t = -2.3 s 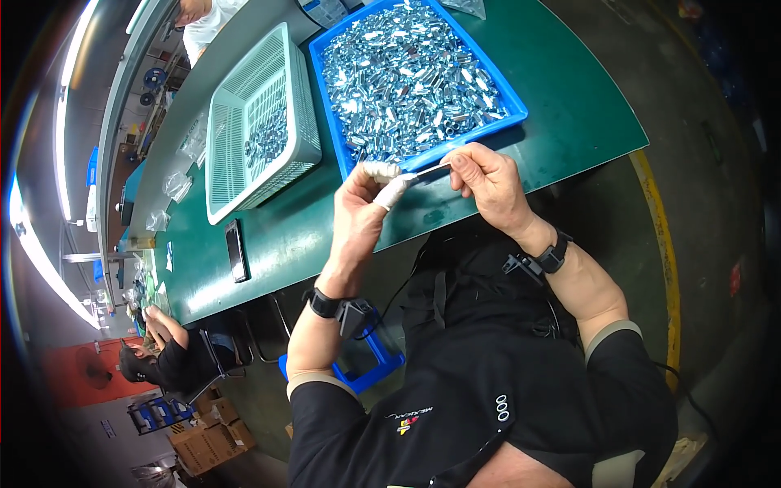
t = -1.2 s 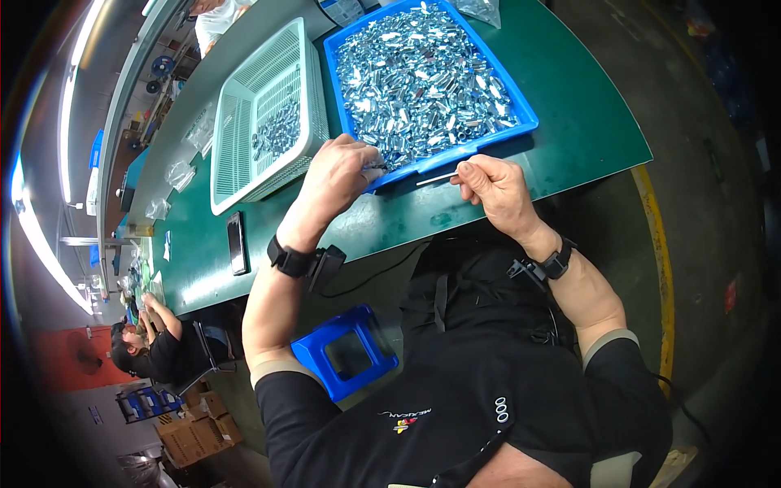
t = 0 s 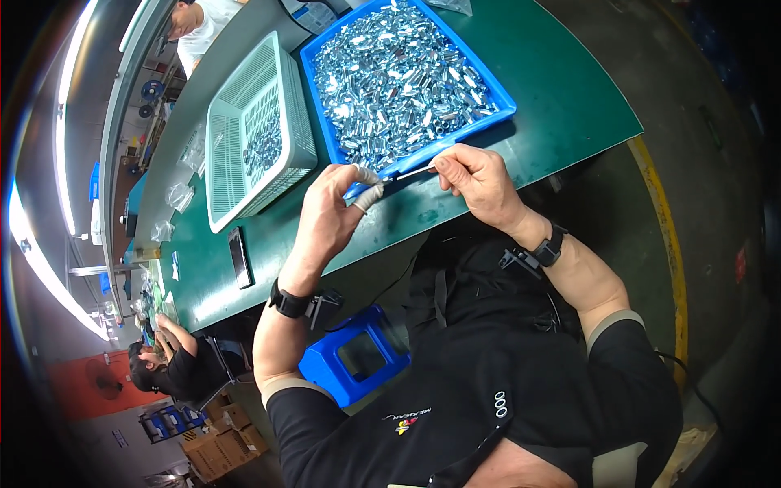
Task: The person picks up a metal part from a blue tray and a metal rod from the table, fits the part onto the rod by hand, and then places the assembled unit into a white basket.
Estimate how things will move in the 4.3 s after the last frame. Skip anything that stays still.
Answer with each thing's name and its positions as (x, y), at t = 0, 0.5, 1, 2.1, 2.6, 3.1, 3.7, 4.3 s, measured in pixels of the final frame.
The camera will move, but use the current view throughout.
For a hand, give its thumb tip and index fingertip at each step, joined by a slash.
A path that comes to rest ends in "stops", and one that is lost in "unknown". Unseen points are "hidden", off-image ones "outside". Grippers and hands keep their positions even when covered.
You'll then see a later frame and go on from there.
thin metal rod: (416, 172) (425, 173) (428, 173) (424, 170) (419, 165) (429, 161) (437, 168) (443, 169)
small shiny metal part: (387, 181) (408, 180) (416, 179) hidden hidden hidden hidden hidden
small shiny metal part: hidden hidden hidden hidden (393, 165) (410, 168) (426, 177) (427, 178)
left hand: (381, 191)/(372, 183) (402, 193)/(395, 184) (412, 192)/(402, 184) (355, 165)/(356, 152) (380, 165)/(377, 152) (403, 175)/(400, 167) (418, 183)/(413, 174) (425, 187)/(417, 179)
right hand: (438, 161)/(432, 171) (440, 158)/(433, 171) (440, 155)/(439, 183) (446, 151)/(443, 177) (444, 155)/(436, 171) (451, 150)/(440, 164) (446, 154)/(441, 172) (453, 152)/(446, 163)

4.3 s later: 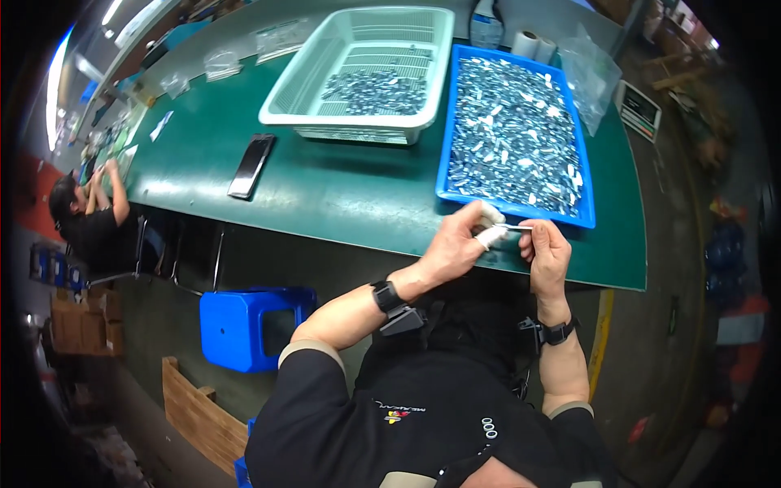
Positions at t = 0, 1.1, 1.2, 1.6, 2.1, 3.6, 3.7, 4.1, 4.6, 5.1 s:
thin metal rod: (519, 228) (527, 218) (529, 217) (525, 217) (523, 219) (517, 209) (516, 208) (515, 218) (514, 220) (517, 227)
small shiny metal part: hidden hidden (499, 193) (503, 209) (511, 212) hidden hidden hidden hidden hidden
small shiny metal part: hidden hidden hidden hidden hidden (497, 198) (497, 198) (508, 213) (501, 217) (509, 226)
left hand: (500, 232)/(496, 221) (490, 181)/(493, 171) (491, 195)/(495, 185) (492, 216)/(498, 204) (497, 217)/(505, 205) (493, 204)/(498, 190) (493, 206)/(499, 193) (497, 217)/(505, 209) (491, 222)/(499, 212) (503, 237)/(510, 222)
right hand: (539, 223)/(522, 225) (553, 221)/(530, 221) (556, 220)/(533, 219) (552, 223)/(531, 220) (547, 219)/(518, 230) (539, 220)/(519, 225) (537, 220)/(519, 224) (531, 221)/(517, 223) (531, 217)/(510, 236) (542, 220)/(517, 226)

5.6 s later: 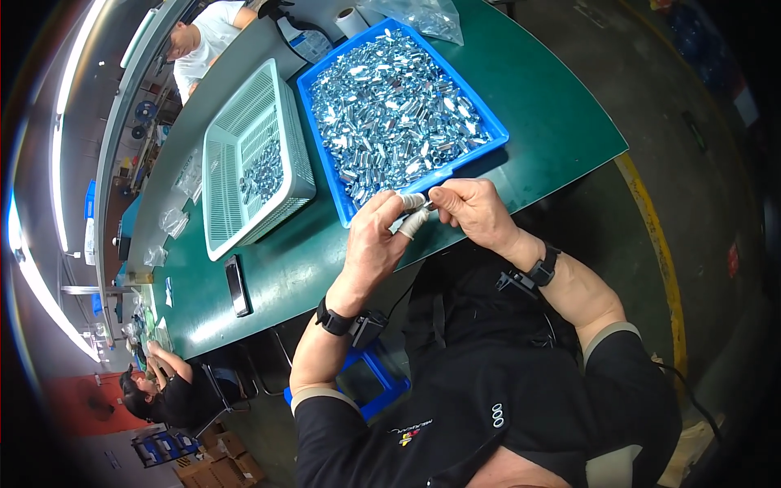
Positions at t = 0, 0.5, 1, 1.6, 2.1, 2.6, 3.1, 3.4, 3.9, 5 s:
thin metal rod: (430, 204) (421, 201) (420, 203) (417, 193) (424, 190) (424, 187) (421, 194) (418, 194) (416, 194) (429, 189)
small shiny metal part: hidden hidden hidden (388, 192) (408, 193) hidden hidden hidden hidden hidden
small shiny metal part: hidden hidden hidden hidden hidden hidden hidden hidden (374, 182) (413, 189)
left hand: (425, 217)/(415, 206) (327, 202)/(317, 193) (377, 187)/(376, 172) (385, 201)/(377, 188) (407, 202)/(398, 188) (368, 198)/(360, 186) (370, 186)/(361, 173) (368, 190)/(364, 170) (373, 185)/(372, 174) (410, 192)/(406, 186)
right hand: (431, 191)/(437, 212) (442, 183)/(440, 208) (441, 184)/(439, 210) (438, 185)/(433, 200) (445, 182)/(436, 198) (450, 175)/(439, 202) (444, 184)/(438, 208) (442, 187)/(437, 208) (436, 190)/(431, 203) (446, 179)/(439, 204)

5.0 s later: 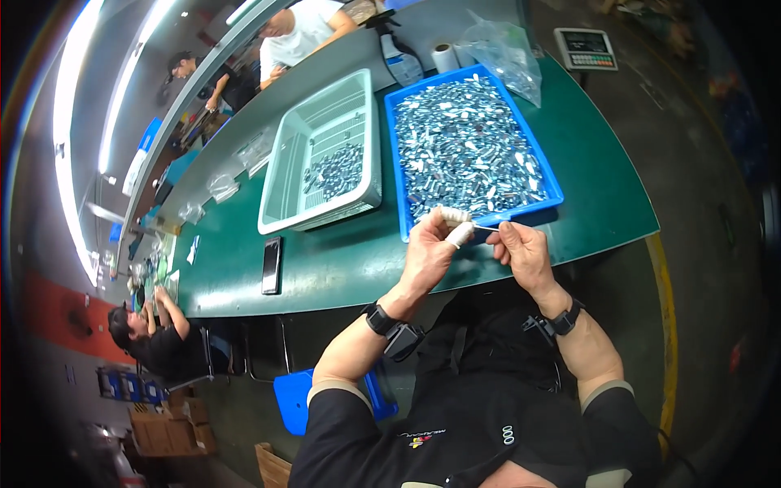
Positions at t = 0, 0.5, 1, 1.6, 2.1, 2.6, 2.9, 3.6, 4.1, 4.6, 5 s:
thin metal rod: (486, 228) (478, 243) (473, 246) (469, 241) (466, 241) (465, 241) (469, 234) (472, 229) (475, 228) (478, 238) (473, 233)
small shiny metal part: (472, 224) (473, 242) (464, 245) hidden hidden hidden hidden hidden hidden hidden hidden
small shiny metal part: hidden hidden hidden hidden hidden hidden hidden (450, 227) (454, 229) (471, 238) hidden
left hand: (469, 226)/(467, 221) (469, 240)/(468, 241) (460, 248)/(458, 243) (388, 177)/(382, 162) (436, 206)/(433, 190) (440, 206)/(437, 197) (435, 212)/(433, 203) (442, 232)/(446, 223) (448, 235)/(449, 226) (463, 248)/(466, 238) (359, 184)/(358, 174)
right hand: (503, 223)/(490, 243) (483, 245)/(483, 248) (482, 242)/(491, 253) (487, 237)/(491, 250) (486, 240)/(490, 251) (483, 240)/(489, 249) (487, 236)/(489, 243) (490, 232)/(492, 233) (493, 227)/(495, 232) (487, 234)/(488, 247) (494, 230)/(492, 243)

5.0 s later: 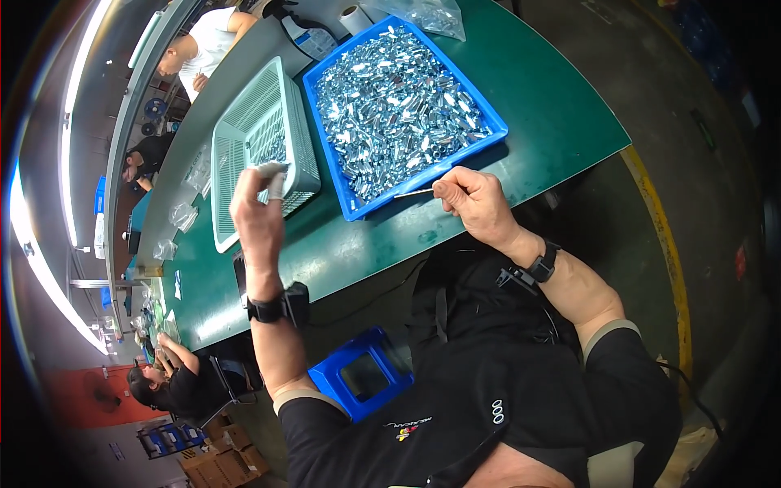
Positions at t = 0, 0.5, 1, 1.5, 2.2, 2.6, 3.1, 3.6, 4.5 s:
thin metal rod: (415, 193) (411, 196) (413, 187) (421, 185) (418, 189) (413, 193) (415, 187) (419, 192) (430, 189)
small shiny metal part: hidden hidden (386, 180) (404, 187) hidden hidden hidden hidden hidden
small shiny metal part: hidden hidden hidden hidden hidden hidden (387, 189) (416, 192) hidden
left hand: (284, 178)/(279, 168) (370, 175)/(364, 162) (384, 187)/(378, 173) (403, 193)/(393, 183) (275, 168)/(266, 162) (369, 175)/(357, 165) (384, 194)/(377, 183) (417, 202)/(406, 189) (352, 169)/(350, 167)
right hand: (436, 185)/(441, 198) (431, 189)/(440, 200) (435, 183)/(439, 189) (440, 181)/(442, 188) (439, 182)/(441, 200) (434, 185)/(440, 201) (437, 182)/(437, 188) (435, 184)/(437, 200) (453, 181)/(449, 190)

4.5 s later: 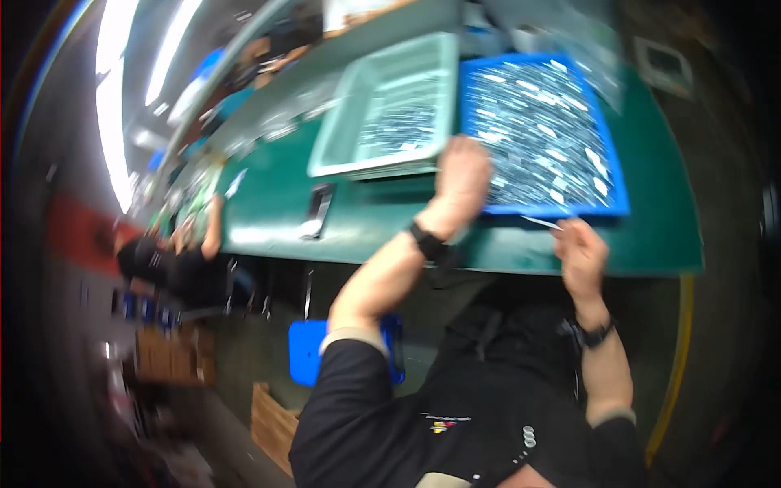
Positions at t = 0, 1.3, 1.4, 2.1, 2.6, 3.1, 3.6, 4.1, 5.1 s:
thin metal rod: (542, 222) (561, 215) (563, 217) (558, 223) (553, 222) (557, 228) (538, 219) (533, 222) (537, 216)
small shiny metal part: hidden (540, 212) (543, 215) (541, 222) (544, 221) (544, 228) hidden hidden hidden
left hand: (478, 167)/(476, 164) (539, 216)/(536, 207) (544, 222)/(541, 213) (537, 226)/(536, 219) (539, 226)/(538, 220) (540, 230)/(541, 228) (399, 134)/(393, 129) (471, 169)/(478, 172) (511, 219)/(514, 208)
right hand: (565, 225)/(555, 231) (581, 215)/(571, 224) (582, 214)/(571, 224) (573, 214)/(564, 235) (559, 216)/(557, 233) (565, 223)/(563, 238) (561, 220)/(555, 230) (555, 224)/(550, 233) (556, 220)/(551, 225)

